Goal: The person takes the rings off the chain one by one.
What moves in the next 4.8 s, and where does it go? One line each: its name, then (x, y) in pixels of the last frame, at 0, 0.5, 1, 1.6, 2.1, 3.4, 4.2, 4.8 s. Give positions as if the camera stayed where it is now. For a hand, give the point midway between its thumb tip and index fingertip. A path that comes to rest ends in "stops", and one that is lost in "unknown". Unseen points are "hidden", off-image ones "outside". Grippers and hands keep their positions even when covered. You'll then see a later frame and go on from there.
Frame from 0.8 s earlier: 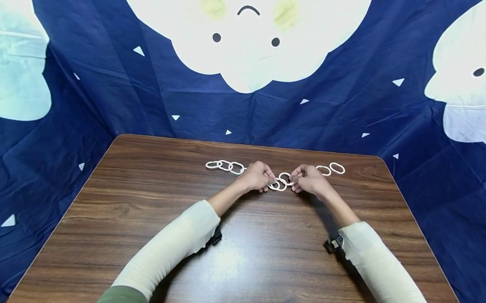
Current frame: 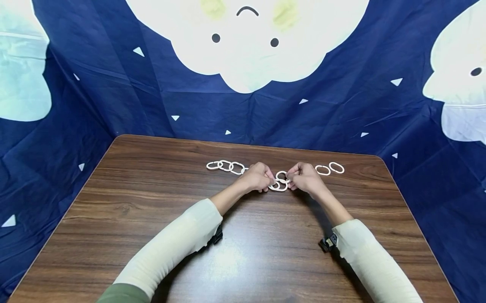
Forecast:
white plastic ring: (283, 177) (282, 176) (281, 175) (281, 175) (287, 172) (303, 179) (310, 185) (321, 182)
right hand: (282, 176) (281, 174) (279, 174) (280, 173) (286, 169) (300, 177) (309, 184) (320, 181)

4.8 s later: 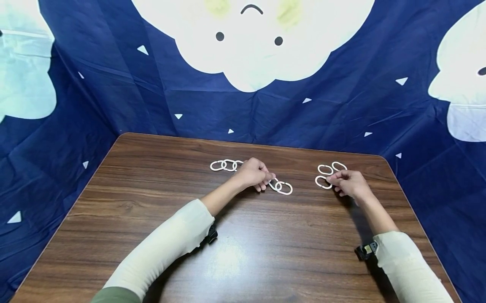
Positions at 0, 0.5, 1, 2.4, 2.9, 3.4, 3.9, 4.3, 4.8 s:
white plastic ring: (323, 182) (329, 182) (332, 182) (340, 178) stops
left hand: (266, 179) (265, 185) stops
right hand: (323, 181) (328, 181) (331, 181) (339, 178) (339, 177) (327, 176) (306, 185) (297, 188) (288, 191)

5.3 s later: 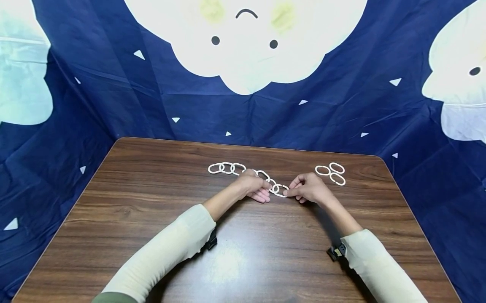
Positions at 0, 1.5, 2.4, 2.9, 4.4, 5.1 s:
white plastic ring: (281, 191) (283, 185) (279, 185) (279, 188) (305, 188) (316, 186)
right hand: (281, 193) (283, 185) (274, 179) (274, 181) (302, 183) (314, 182)

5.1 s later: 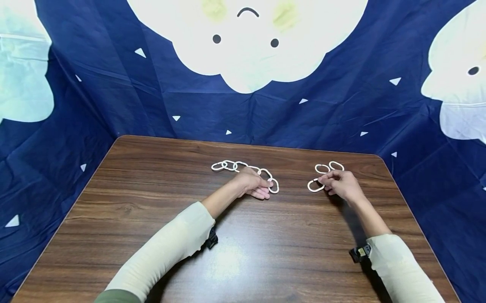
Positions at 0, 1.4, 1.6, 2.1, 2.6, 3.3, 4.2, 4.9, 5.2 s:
left hand: (265, 186) (264, 187) (264, 186) (263, 186) (259, 187) (258, 176) (256, 162) (258, 166) (258, 167)
right hand: (314, 180) (317, 180) (317, 180) (318, 180) (314, 179) (300, 184) (287, 191) (278, 195) (274, 195)

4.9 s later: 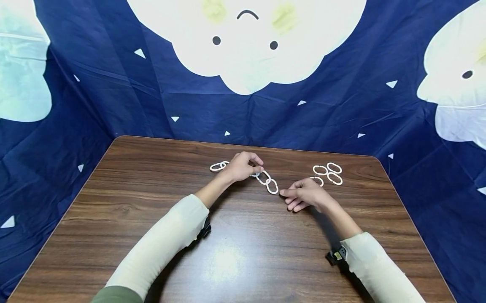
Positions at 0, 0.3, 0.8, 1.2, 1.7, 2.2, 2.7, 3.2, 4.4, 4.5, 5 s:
right hand: (276, 196) (272, 196) (269, 195) (270, 196) (269, 194) (271, 195) (273, 190) (273, 190) (271, 180) (270, 180) (266, 177)

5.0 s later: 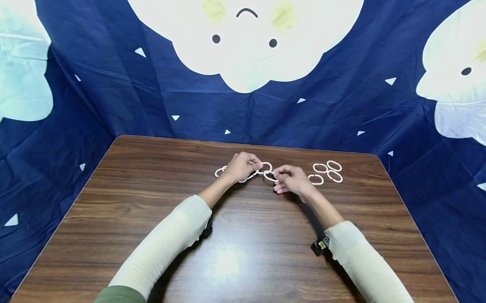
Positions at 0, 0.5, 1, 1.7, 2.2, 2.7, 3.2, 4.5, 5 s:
white plastic ring: (271, 176) (266, 175) (263, 173) (264, 180) (274, 181) (285, 176) (294, 173) (300, 169) (299, 170)
right hand: (267, 176) (261, 175) (257, 174) (259, 177) (270, 179) (282, 175) (292, 170) (298, 167) (298, 167)

